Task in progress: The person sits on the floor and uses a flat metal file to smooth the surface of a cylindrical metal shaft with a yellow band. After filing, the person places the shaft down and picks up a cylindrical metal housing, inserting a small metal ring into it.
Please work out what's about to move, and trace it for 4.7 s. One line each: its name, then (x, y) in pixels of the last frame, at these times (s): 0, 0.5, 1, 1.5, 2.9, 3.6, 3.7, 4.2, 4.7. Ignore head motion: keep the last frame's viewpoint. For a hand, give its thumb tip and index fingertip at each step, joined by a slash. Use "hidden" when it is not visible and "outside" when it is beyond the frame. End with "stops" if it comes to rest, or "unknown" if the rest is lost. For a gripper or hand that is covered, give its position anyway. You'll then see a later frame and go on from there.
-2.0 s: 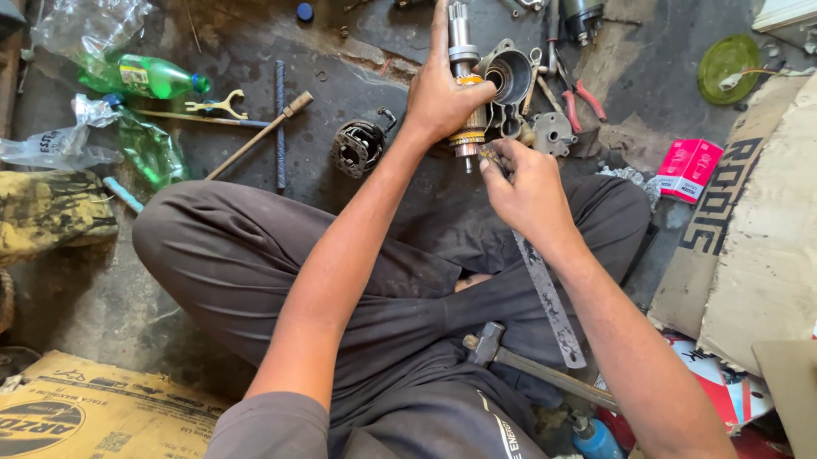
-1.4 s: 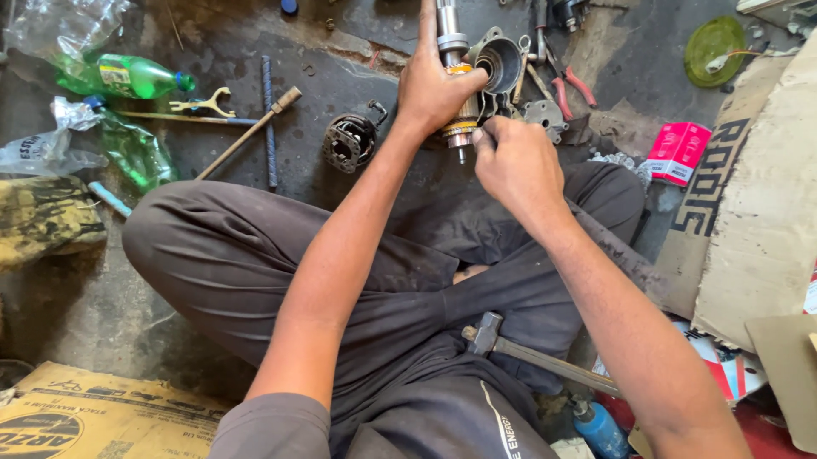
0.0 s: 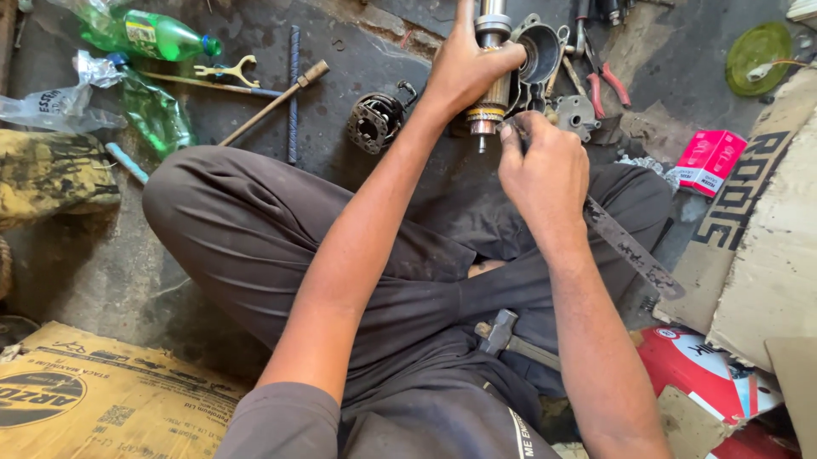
flat metal file blade: (606, 227) (608, 227) (606, 230) (607, 232) (638, 218) (617, 225) (611, 220) (613, 222) (613, 249)
left hand: (516, 52)/outside (517, 55)/outside (520, 52)/(477, 1) (517, 50)/outside (517, 43)/(479, 14) (507, 45)/outside (508, 46)/outside (514, 48)/outside (512, 38)/outside
right hand: (507, 127)/(515, 121) (506, 127)/(516, 122) (505, 127)/(516, 126) (505, 128)/(514, 127) (513, 129)/(524, 130) (525, 127)/(534, 124) (515, 124)/(523, 123) (517, 124)/(527, 123) (500, 233)/(510, 223)

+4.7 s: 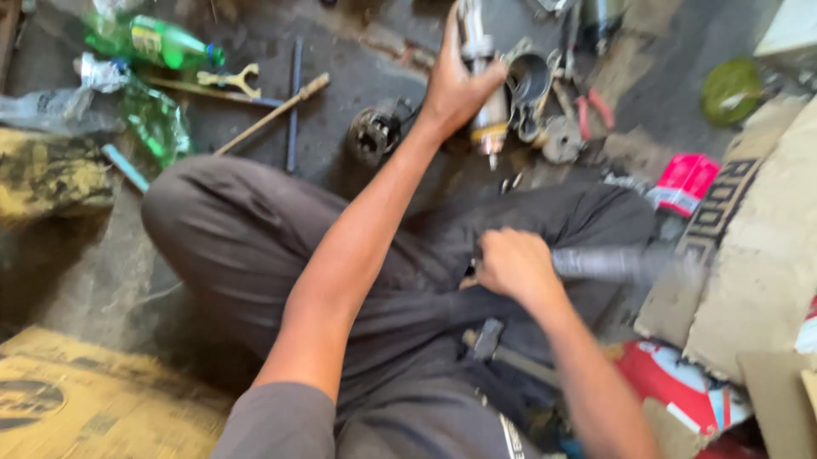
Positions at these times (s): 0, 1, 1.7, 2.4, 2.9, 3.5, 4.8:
flat metal file blade: (597, 264) (599, 245) (610, 277) (598, 260) (598, 249) (597, 250) (645, 271)
left hand: (506, 60)/outside (508, 72)/(465, 0) (509, 63)/outside (515, 76)/(486, 27) (514, 73)/(484, 26) (516, 73)/(485, 28) (506, 68)/outside
right hand: (491, 246)/(500, 237) (509, 147)/(519, 146) (528, 163)/(538, 153) (516, 149)/(524, 141) (509, 147)/(516, 141) (508, 148)/(516, 144) (519, 164)/(529, 165)

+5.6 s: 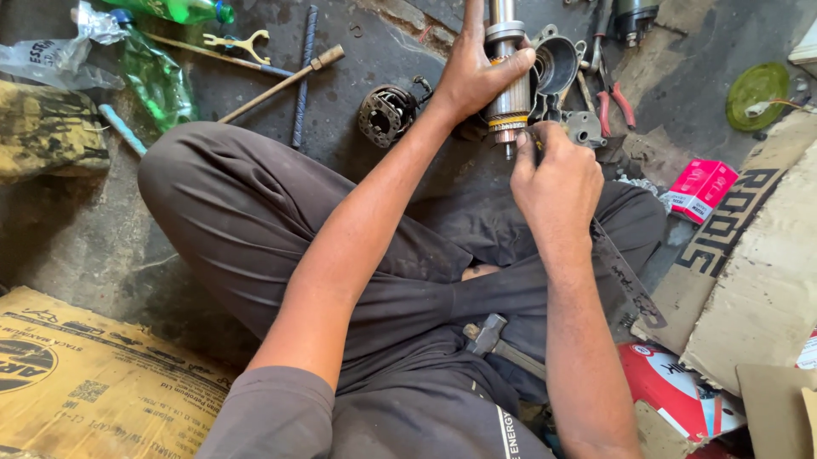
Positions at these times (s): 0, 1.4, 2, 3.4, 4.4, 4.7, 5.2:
flat metal file blade: (603, 245) (551, 283) (545, 266) (536, 270) (530, 278) (525, 317) (525, 268)
left hand: (532, 53)/outside (532, 57)/(494, 12) (530, 57)/outside (519, 61)/outside stops
right hand: (522, 134)/(533, 133) (522, 158)/(530, 157) (513, 149)/(521, 150) (506, 145)/(514, 146) (497, 158)/(506, 156) (490, 211)/(497, 214) (507, 147)/(512, 146)

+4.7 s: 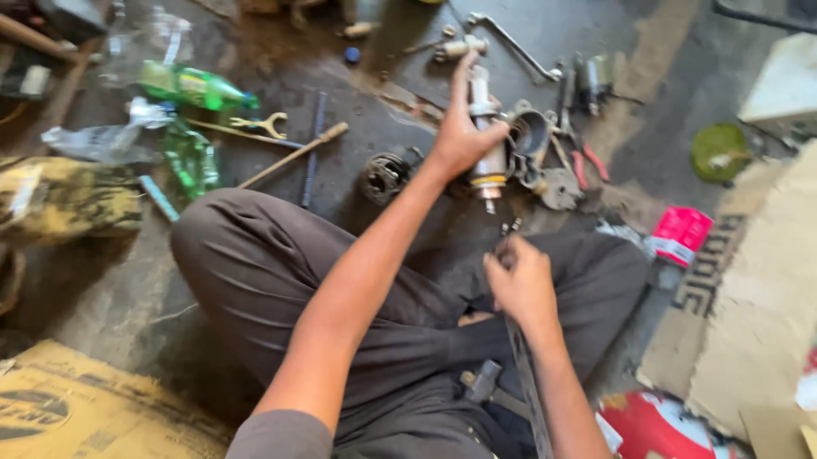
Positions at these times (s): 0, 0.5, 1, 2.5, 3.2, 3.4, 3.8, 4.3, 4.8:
metal armature shaft with yellow bands: (486, 148) (487, 152) (492, 155) (522, 280) (479, 199) (472, 182) (497, 194) (507, 205) (509, 205)
flat metal file blade: (525, 363) (517, 312) (531, 326) (521, 296) stops
small piece of sandpaper: (634, 204) (634, 204) (634, 204) (634, 204) (634, 204) (629, 213) (586, 257) (499, 333) (525, 295)
left hand: (503, 126)/(471, 52) (505, 129)/(473, 52) (510, 138)/(482, 55) (537, 253)/(557, 250) (494, 156)/(495, 155) (482, 146)/(483, 147) (522, 171)/(506, 153) (532, 179)/(514, 163) (540, 182)/(515, 165)
right hand: (485, 261)/(492, 263) (495, 202)/(500, 201) (497, 212)/(501, 210) (652, 280)/(585, 276) (582, 184)/(599, 167) (592, 188)/(611, 176) (595, 231)/(671, 194) (518, 294)/(532, 278) (532, 270)/(559, 254)

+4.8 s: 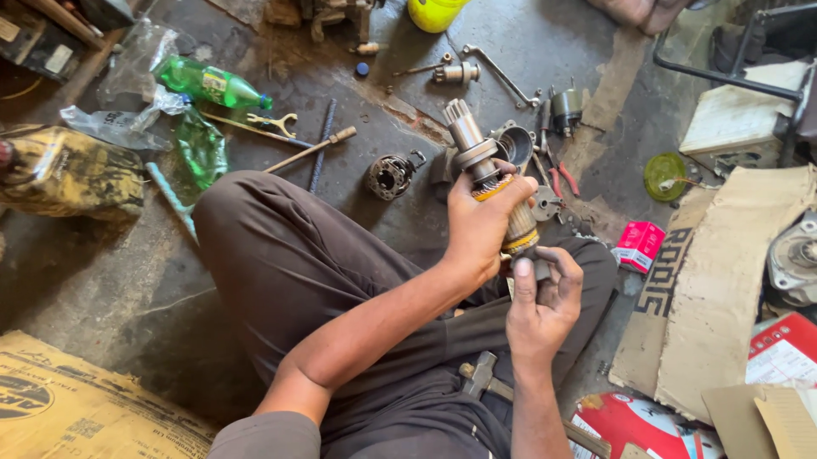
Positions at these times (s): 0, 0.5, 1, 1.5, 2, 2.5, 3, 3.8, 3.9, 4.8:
metal armature shaft with yellow bands: (503, 204) (508, 208) (500, 208) (495, 201) (489, 198) (477, 208) (484, 160) (571, 231) (557, 225) (487, 220)
small piece of sandpaper: (532, 265) (530, 270) (521, 266) (515, 264) (508, 259) (499, 266) (593, 208) (598, 219) stops
left hand: (531, 182)/(508, 169) (532, 186)/(512, 174) (523, 190)/(506, 175) (510, 180)/(501, 168) (505, 182)/(496, 167) (492, 193)/(488, 172) (469, 195)/(477, 143) (542, 179)/(536, 73) (570, 184)/(584, 153) (513, 184)/(531, 163)
right hand: (523, 264)/(546, 249) (513, 262)/(534, 252) (505, 269)/(514, 256) (533, 249)/(538, 252) (502, 262)/(510, 261) (496, 252)/(507, 246) (590, 207)/(608, 188) (560, 294)/(525, 254) (555, 284)/(516, 257) (513, 269)/(467, 265)

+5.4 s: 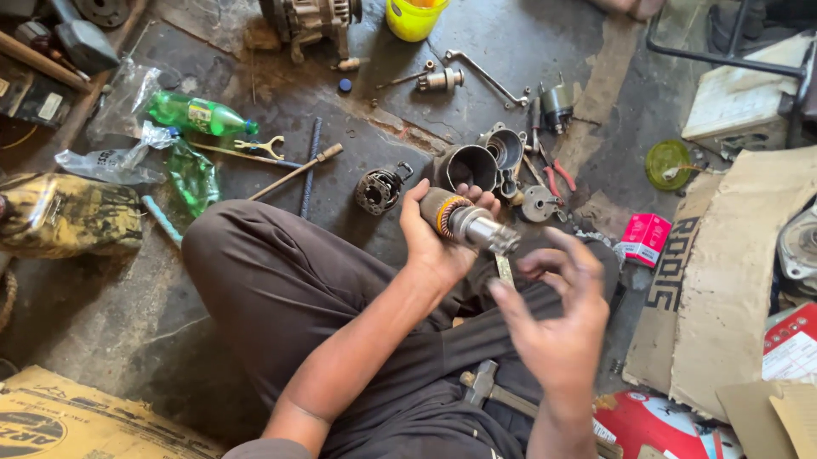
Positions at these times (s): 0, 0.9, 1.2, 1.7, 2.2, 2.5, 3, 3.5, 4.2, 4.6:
metal armature shaft with yellow bands: (456, 217) (477, 233) (480, 235) (449, 276) (399, 279) (429, 281) (382, 262) (368, 236) (330, 215) (331, 225)
flat metal file blade: (506, 272) (506, 272) (506, 272) (506, 272) (522, 256) (551, 217) (587, 167) stops
cylindrical metal housing: (467, 172) (467, 172) (467, 172) (467, 172) (467, 172) (467, 172) (467, 172) (461, 165) (445, 103) (445, 103)
yellow plastic cup: (415, 15) (415, 15) (415, 15) (415, 15) (415, 15) (415, 15) (415, 15) (415, 15) (415, 15) outside
left hand: (425, 182)/(461, 189) (441, 186)/(476, 206) (444, 192)/(483, 211) (471, 256)/(463, 255) (432, 277)/(425, 249) (450, 295)/(452, 256) (402, 257)/(408, 245) (395, 233)/(395, 224) (380, 201)/(371, 182) (428, 34)/(424, 31)
right hand: (494, 280)/(554, 231) (492, 264)/(524, 256) (482, 264)/(516, 245) (536, 291)/(529, 279) (579, 266)/(573, 247) (612, 194)/(619, 181) (493, 228)/(524, 169) (428, 199)/(475, 143) (522, 195)/(530, 157) (494, 221)/(515, 182)

